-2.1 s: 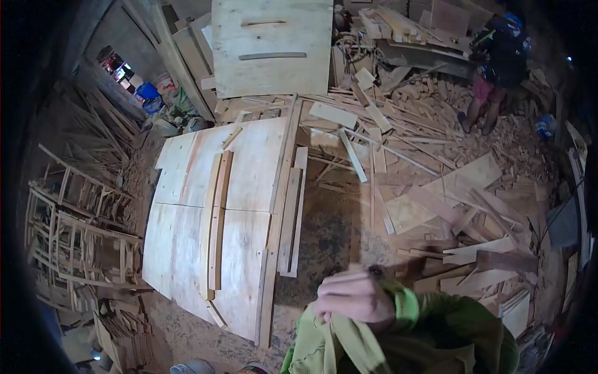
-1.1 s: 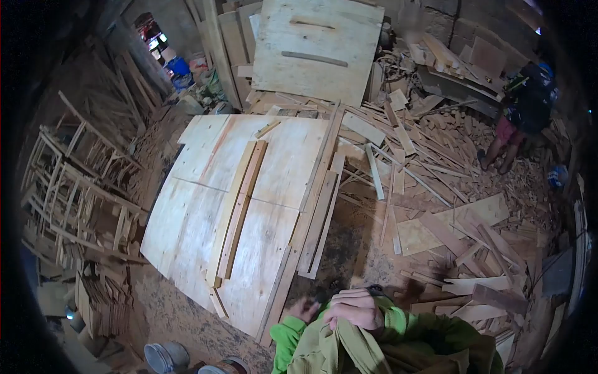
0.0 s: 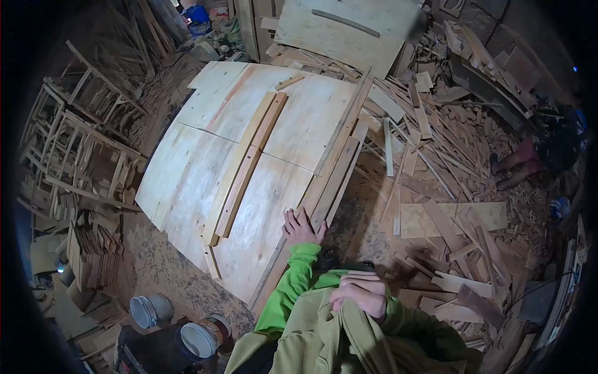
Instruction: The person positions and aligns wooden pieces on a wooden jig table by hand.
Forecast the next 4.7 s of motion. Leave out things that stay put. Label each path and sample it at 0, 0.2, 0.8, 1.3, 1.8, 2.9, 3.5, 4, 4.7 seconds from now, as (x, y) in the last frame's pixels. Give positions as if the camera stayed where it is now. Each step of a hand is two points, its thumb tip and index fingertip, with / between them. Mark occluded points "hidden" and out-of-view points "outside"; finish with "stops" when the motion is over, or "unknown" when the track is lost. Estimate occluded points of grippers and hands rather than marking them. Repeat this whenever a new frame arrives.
left hand: (324, 223)/(300, 207) (323, 223)/(300, 207) (324, 223)/(300, 207) (324, 222)/(300, 207) (323, 223)/(300, 207) (318, 215)/(293, 208) (302, 214)/(290, 216) stops
right hand: (336, 307)/(333, 298) (335, 307)/(333, 297) (334, 306)/(331, 297) (330, 300)/(325, 293) (327, 303)/(326, 292) (382, 188)/(378, 172) (345, 175)/(344, 159) (327, 181)/(326, 156) (329, 178)/(326, 157)

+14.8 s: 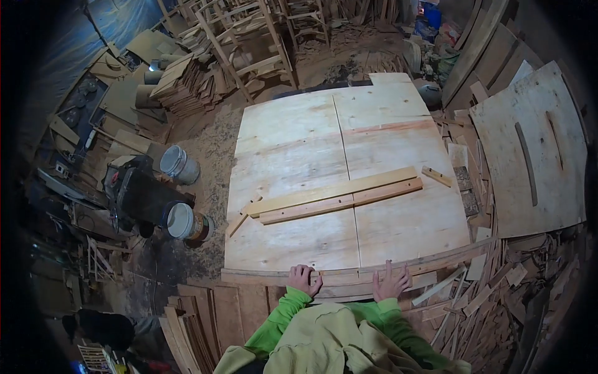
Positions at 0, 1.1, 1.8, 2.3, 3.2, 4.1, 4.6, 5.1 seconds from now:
left hand: (319, 277)/(312, 270) (319, 277)/(311, 270) (319, 277)/(310, 271) (320, 277)/(310, 270) (319, 277)/(309, 271) (305, 220)/(293, 193) (306, 217)/(295, 192) (303, 210)/(299, 193)
right hand: (376, 274)/(389, 263) (386, 270)/(397, 261) (386, 268)/(393, 258) (374, 267)/(380, 258) (391, 268)/(400, 260) (405, 188)/(421, 178) (400, 173)/(421, 168) (413, 173)/(427, 167)

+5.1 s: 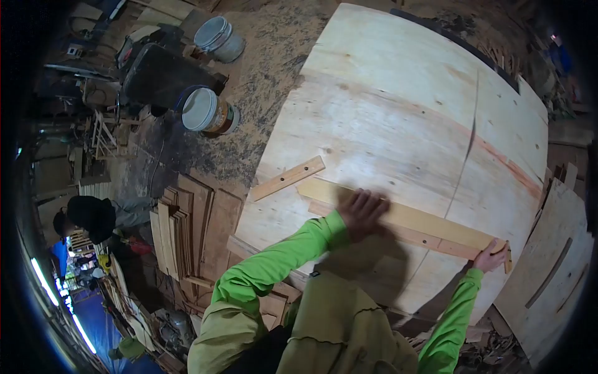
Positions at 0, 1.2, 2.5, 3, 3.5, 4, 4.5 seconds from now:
plywood sliding jig with wooden guides: (430, 201) (430, 201) (446, 225) (444, 229) (453, 240) (453, 234) (496, 175)
long yellowish wooden plank: (414, 219) (414, 211) (423, 203) (425, 198) (426, 219) (427, 223) (429, 227)
left hand: (376, 223)/(385, 200) (385, 238)/(392, 199) (392, 239)/(391, 202) (392, 238)/(390, 203) (391, 247)/(393, 207) stops
right hand: (496, 239)/(508, 242) (499, 235)/(502, 239) (379, 329)/(413, 316) (378, 334)/(412, 322) (382, 351)/(414, 336) (387, 339)/(415, 324) (403, 332)/(414, 322)

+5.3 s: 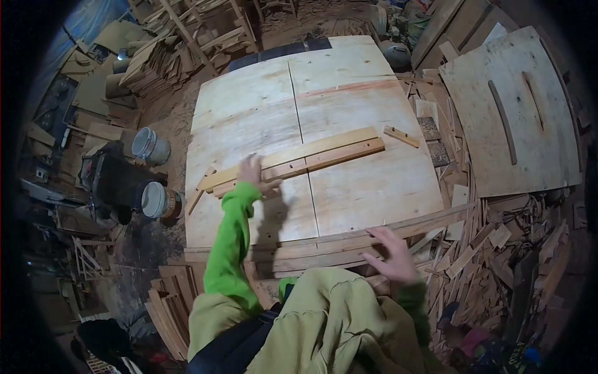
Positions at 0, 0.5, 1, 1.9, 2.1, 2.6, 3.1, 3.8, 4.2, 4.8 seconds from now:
plywood sliding jig with wooden guides: (303, 145) (303, 145) (303, 145) (303, 145) (303, 145) (303, 145) (298, 97) (299, 101) (299, 101) (297, 96)
long yellowish wooden plank: (290, 154) (290, 154) (290, 154) (290, 154) (290, 154) (290, 154) (285, 104) stops
left hand: (278, 188)/(259, 161) outside unknown
right hand: (363, 265)/(366, 237) (452, 361)/(429, 356) unknown

